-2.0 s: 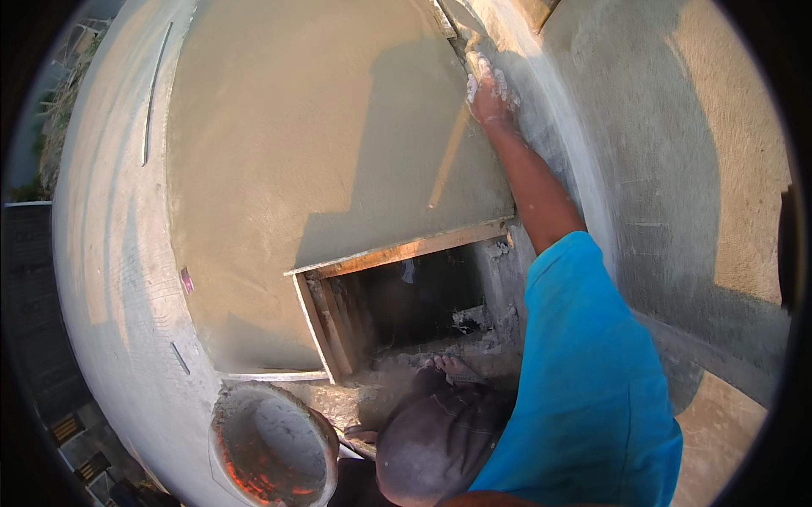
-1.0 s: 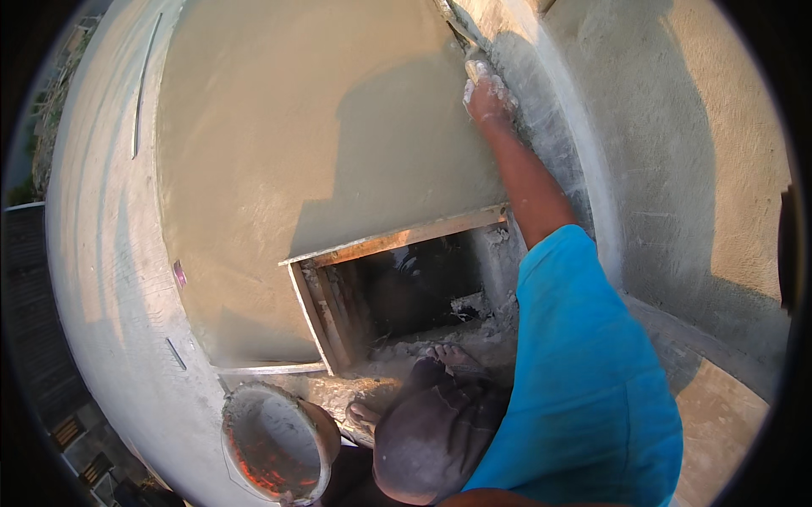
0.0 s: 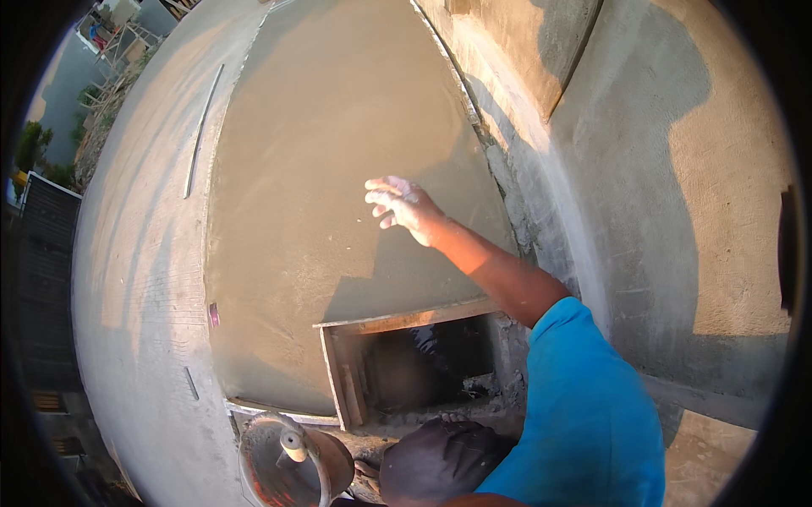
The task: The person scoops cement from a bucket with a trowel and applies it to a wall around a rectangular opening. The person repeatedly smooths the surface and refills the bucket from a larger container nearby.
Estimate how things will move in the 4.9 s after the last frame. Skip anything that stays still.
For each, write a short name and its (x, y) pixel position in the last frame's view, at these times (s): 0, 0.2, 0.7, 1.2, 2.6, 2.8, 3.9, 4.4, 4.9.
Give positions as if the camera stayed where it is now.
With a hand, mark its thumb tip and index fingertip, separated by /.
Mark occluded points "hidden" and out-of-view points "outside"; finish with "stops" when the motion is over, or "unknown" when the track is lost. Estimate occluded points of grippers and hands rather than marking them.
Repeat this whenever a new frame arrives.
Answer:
cement-coated orange bucket: (294, 466) (285, 485) outside (298, 506) outside (305, 504) outside outside outside
wooden-handled trowel: (285, 454) (266, 463) (262, 494) (274, 497) (278, 493) (282, 488) (249, 504) outside outside
long thin screed strip: (445, 53) (445, 53) (454, 63) (440, 38) (435, 11) (418, 19) (142, 288) (176, 375) (201, 285)
left hand: (272, 468)/(263, 464) (262, 476)/(255, 472) (256, 479)/(252, 477) (266, 480)/(264, 479) (272, 492)/(270, 491) (276, 497)/(275, 495) outside outside outside
right hand: (374, 199)/(370, 195) (480, 127)/(475, 128) (481, 117)/(487, 113) (483, 120)/(486, 117) (476, 49)/(467, 47) (469, 52)/(441, 49) (174, 361)/(180, 347) (194, 405)/(201, 391) (219, 473)/(233, 459)

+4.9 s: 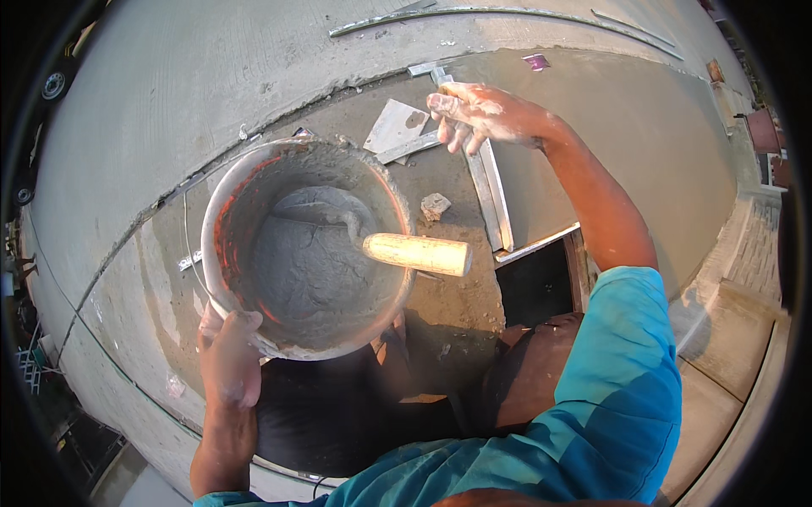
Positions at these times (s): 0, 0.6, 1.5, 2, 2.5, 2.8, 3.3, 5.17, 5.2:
cement-coated orange bucket: (308, 247) (489, 244) (543, 275) (540, 242) (477, 183) (388, 153) (510, 259) (619, 291) (617, 289)
wooden-handled trowel: (362, 237) (545, 214) (527, 311) (602, 317) (628, 367) (660, 334) (665, 310) (598, 347) (601, 348)
left hand: (253, 311)/(247, 269) (439, 271)/(443, 234) (517, 277)/(514, 254) (525, 248)/(514, 208) (444, 196)/(424, 162) (324, 190)/(316, 155) (517, 313)/(497, 259) (617, 297)/(611, 273) (616, 295)/(610, 270)
right hand: (437, 96)/(439, 112) (594, 268)/(590, 236) (547, 333)/(529, 329) (609, 340)/(589, 345) (624, 375)/(616, 369) (653, 329)/(653, 339) (663, 312)/(665, 322) (602, 366)/(586, 365) (604, 369)/(588, 366)

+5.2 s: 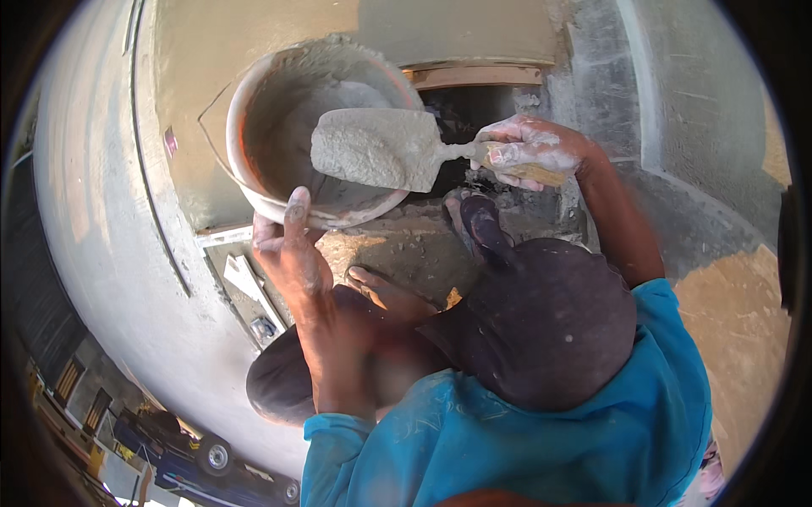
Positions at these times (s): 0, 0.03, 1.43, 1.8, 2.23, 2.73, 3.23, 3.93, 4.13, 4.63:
cement-coated orange bucket: (325, 132) (323, 134) (363, 136) (356, 119) (352, 129) (351, 134) (352, 127) (330, 129) (324, 151) (328, 176)
wooden-handled trowel: (444, 151) (450, 144) (426, 158) (451, 154) (587, 15) (526, 20) (432, 108) (435, 129) (462, 23) outside
left hand: (304, 182)/(287, 170) (300, 186)/(283, 173) (349, 192)/(326, 172) (325, 181)/(311, 168) (316, 191)/(300, 176) (324, 197)/(306, 179) (342, 183)/(312, 165) (302, 190)/(287, 177) (296, 214)/(280, 200) (306, 251)/(288, 238)
right hand: (484, 155)/(480, 171) (495, 149)/(487, 164) (463, 175)/(461, 159) (489, 158)/(475, 175) (573, 31)/(593, 23) (546, 64)/(549, 40) (489, 141)/(473, 116) (472, 130)/(462, 144) (517, 36)/(494, 44) outside

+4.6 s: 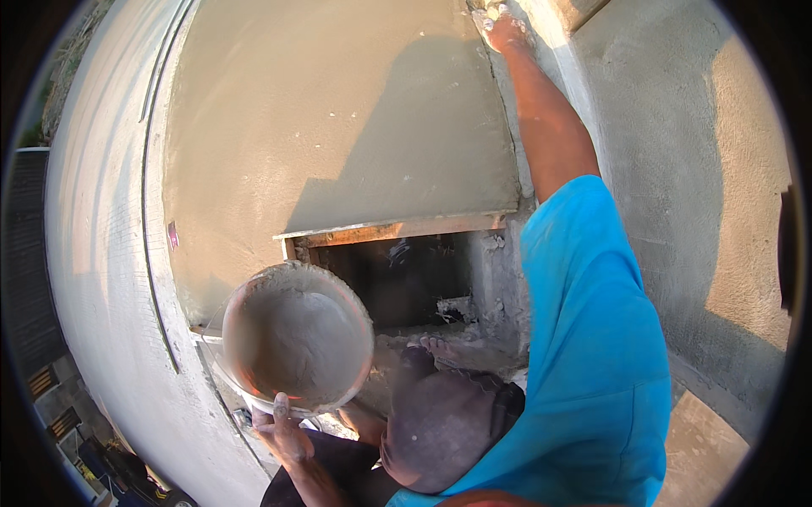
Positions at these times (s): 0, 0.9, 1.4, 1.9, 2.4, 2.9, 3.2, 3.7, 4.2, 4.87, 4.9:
cement-coated orange bucket: (298, 338) (290, 337) (284, 350) (276, 334) (277, 345) (278, 387) (284, 382) (272, 391) (277, 381) (296, 358) (295, 359)
wooden-handled trowel: (490, 8) (343, 291) (341, 352) (349, 323) (491, 62) outside outside (474, 51) (483, 85) (498, 127) (498, 126)
left hand: (280, 400)/(266, 383) (289, 377)/(279, 365) (278, 377)/(262, 364) (249, 387)/(241, 369) (257, 402)/(245, 385) (267, 434)/(264, 425) (272, 436)/(262, 421) (258, 444)/(259, 441) (261, 434)/(247, 419) (275, 411)/(263, 394) (275, 411)/(263, 394)
right hand: (473, 20)/(498, 11) (398, 309)/(375, 285) (374, 369)/(364, 344) (382, 326)/(373, 323) (489, 87)/(485, 81) outside outside (461, 55)/(476, 54) (476, 90)/(479, 94) (495, 131)/(513, 130) (493, 129)/(510, 128)

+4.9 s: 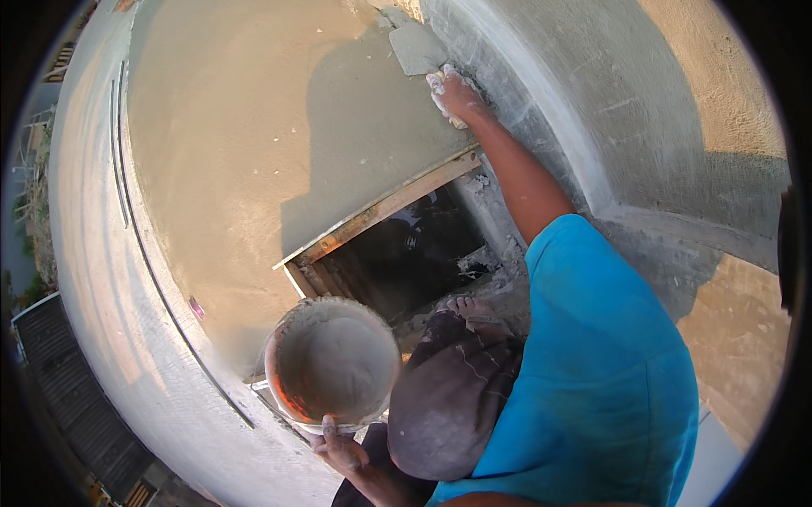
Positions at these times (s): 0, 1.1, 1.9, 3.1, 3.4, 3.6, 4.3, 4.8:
cement-coated orange bucket: (332, 365) (334, 362) (334, 357) (324, 359) (321, 363) (316, 351) (324, 350) (326, 348)
wooden-handled trowel: (434, 72) (467, 102) (483, 132) (375, 309) (388, 351) (390, 341) (496, 120) (488, 128)
left hand: (328, 420)/(315, 408) (328, 416)/(316, 407) (326, 412)/(315, 401) (329, 395)/(318, 385) (326, 394)/(315, 383) (313, 392)/(309, 381) (310, 401)/(299, 388) (314, 401)/(301, 389)
right hand: (430, 78)/(449, 69) (466, 113)/(481, 106) (484, 145)/(498, 132) (421, 324)/(406, 295) (406, 349)/(417, 344) (413, 335)/(419, 338) (489, 149)/(509, 127) (492, 149)/(508, 130)

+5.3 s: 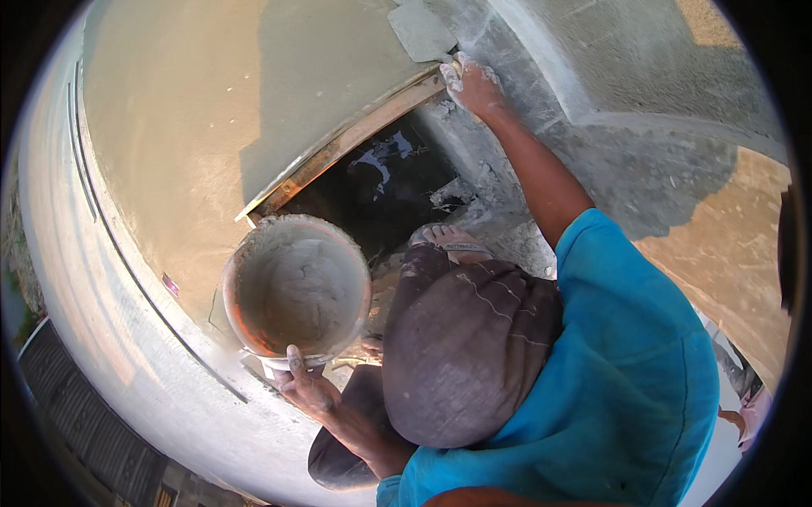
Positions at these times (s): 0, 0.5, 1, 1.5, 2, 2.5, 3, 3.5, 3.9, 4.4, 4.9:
cement-coated orange bucket: (297, 290) (297, 293) (296, 295) (301, 299) (299, 307) (297, 314) (300, 308) (269, 262) (272, 274) (264, 291) (280, 313)
wooden-handled trowel: (444, 56) (403, 57) (388, 40) (332, 13) (351, 35) (362, 64) (344, 15) (315, 213) (329, 252) (313, 193) outside
left hand: (290, 349)/(278, 340) (289, 351)/(280, 343) (291, 352)/(286, 345) (298, 361)/(284, 351) (296, 364)/(284, 356) (298, 367)/(286, 362) (300, 366)/(295, 359) (280, 314)/(276, 313) (285, 313)/(269, 309) (266, 350)/(257, 339) (280, 371)/(272, 366)
right hand: (444, 67)/(460, 55) (408, 65)/(426, 52) (389, 44)/(410, 33) (295, 31)/(332, 18) (325, 40)/(340, 43) (344, 65)/(366, 69) (325, 41)/(342, 31) (370, 214)/(346, 206) (365, 255)/(353, 236) (348, 169)/(340, 179) outside

